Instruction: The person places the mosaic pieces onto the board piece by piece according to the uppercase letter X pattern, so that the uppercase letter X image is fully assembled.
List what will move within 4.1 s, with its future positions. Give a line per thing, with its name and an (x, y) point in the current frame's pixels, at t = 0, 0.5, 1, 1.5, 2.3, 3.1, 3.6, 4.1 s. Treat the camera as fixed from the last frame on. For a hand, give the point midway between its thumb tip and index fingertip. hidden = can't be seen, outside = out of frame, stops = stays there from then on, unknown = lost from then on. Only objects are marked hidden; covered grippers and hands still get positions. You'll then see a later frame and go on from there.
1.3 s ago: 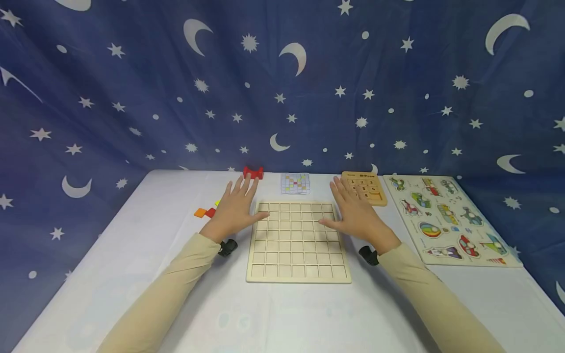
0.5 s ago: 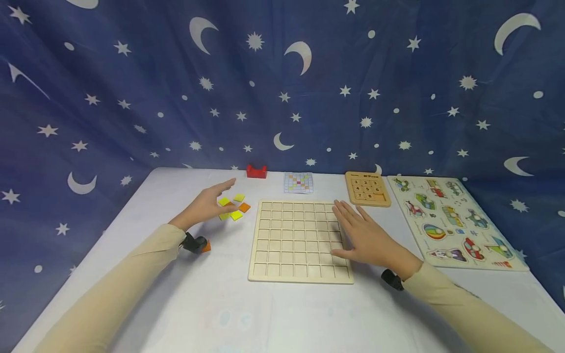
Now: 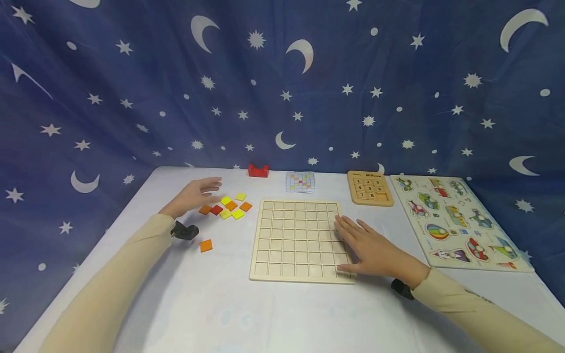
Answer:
orange square mosaic tile: (205, 210) (205, 210) (205, 211) (205, 211) (205, 211) (229, 204) (252, 202) (268, 207)
left hand: (220, 189) (208, 200) (206, 206) (206, 208) (204, 212) (227, 204) (251, 203) (266, 208)

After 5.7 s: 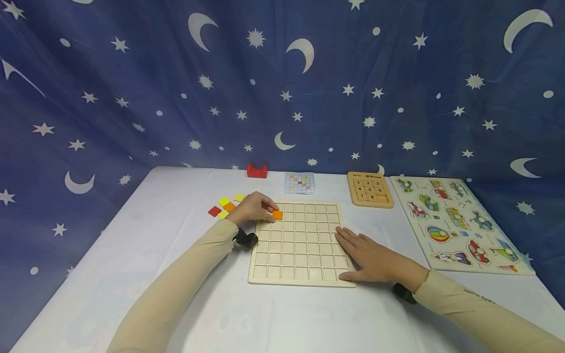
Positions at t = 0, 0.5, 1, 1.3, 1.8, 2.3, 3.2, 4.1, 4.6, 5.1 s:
orange square mosaic tile: (204, 248) (204, 248) (204, 248) (204, 248) (204, 248) (204, 248) (208, 245) (223, 233) stops
left hand: (275, 216) (274, 215) (255, 205) (231, 202) (215, 208) (214, 225) (207, 245) (220, 234) stops

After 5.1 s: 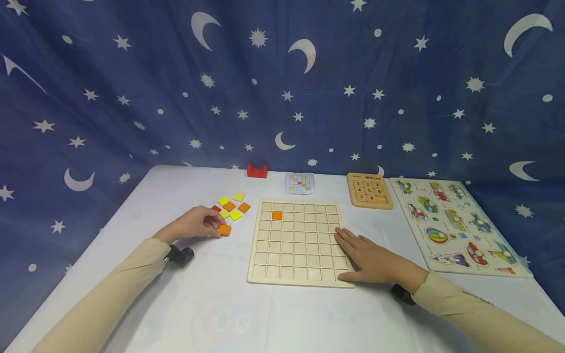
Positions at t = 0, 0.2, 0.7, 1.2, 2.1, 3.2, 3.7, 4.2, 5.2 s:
orange square mosaic tile: (224, 230) (230, 228) (251, 215) (267, 211) (286, 222) stops
left hand: (221, 232) (227, 229) (248, 218) (265, 213) (283, 224) (284, 226) (274, 218) (241, 203) (214, 206)

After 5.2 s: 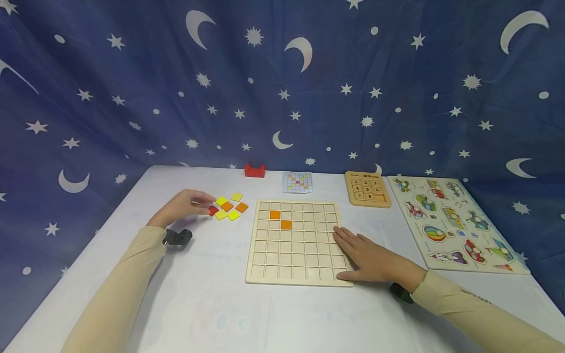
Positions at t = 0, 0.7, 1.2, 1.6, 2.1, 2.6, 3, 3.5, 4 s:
red square mosaic tile: (213, 210) (211, 211) (210, 212) (210, 212) (210, 212) (225, 205) (244, 203) (267, 209) (287, 223)
left hand: (212, 207) (210, 211) (209, 213) (208, 214) (209, 214) (223, 207) (242, 206) (266, 212) (286, 223)

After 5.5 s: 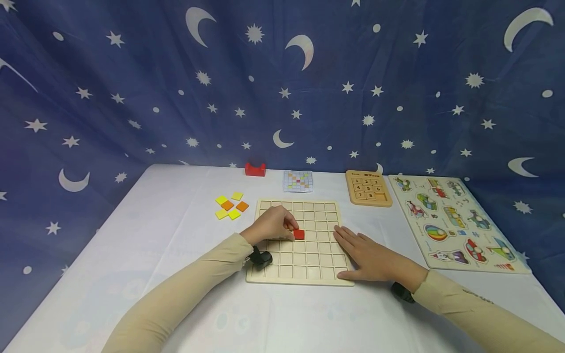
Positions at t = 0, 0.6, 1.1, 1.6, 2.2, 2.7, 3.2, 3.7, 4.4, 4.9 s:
left hand: (295, 236) (292, 233) (277, 228) (255, 219) (227, 210) (222, 212) (221, 215) (217, 216) (214, 216) (221, 214)

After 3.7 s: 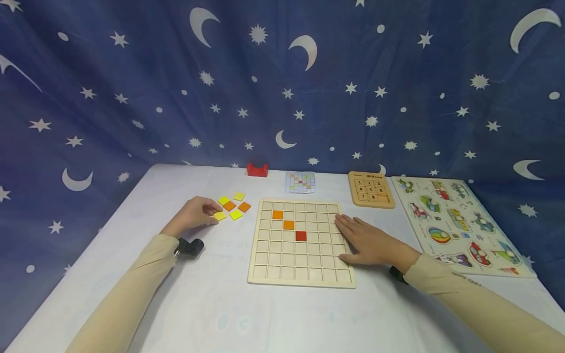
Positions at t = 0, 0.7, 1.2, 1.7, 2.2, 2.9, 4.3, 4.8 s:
yellow square mosaic tile: (220, 216) (218, 215) (226, 213) (247, 206) (276, 208) (302, 218) (312, 225) (312, 226)
left hand: (219, 217) (216, 217) (223, 214) (246, 207) (274, 208) (301, 220) (309, 223) (285, 205)

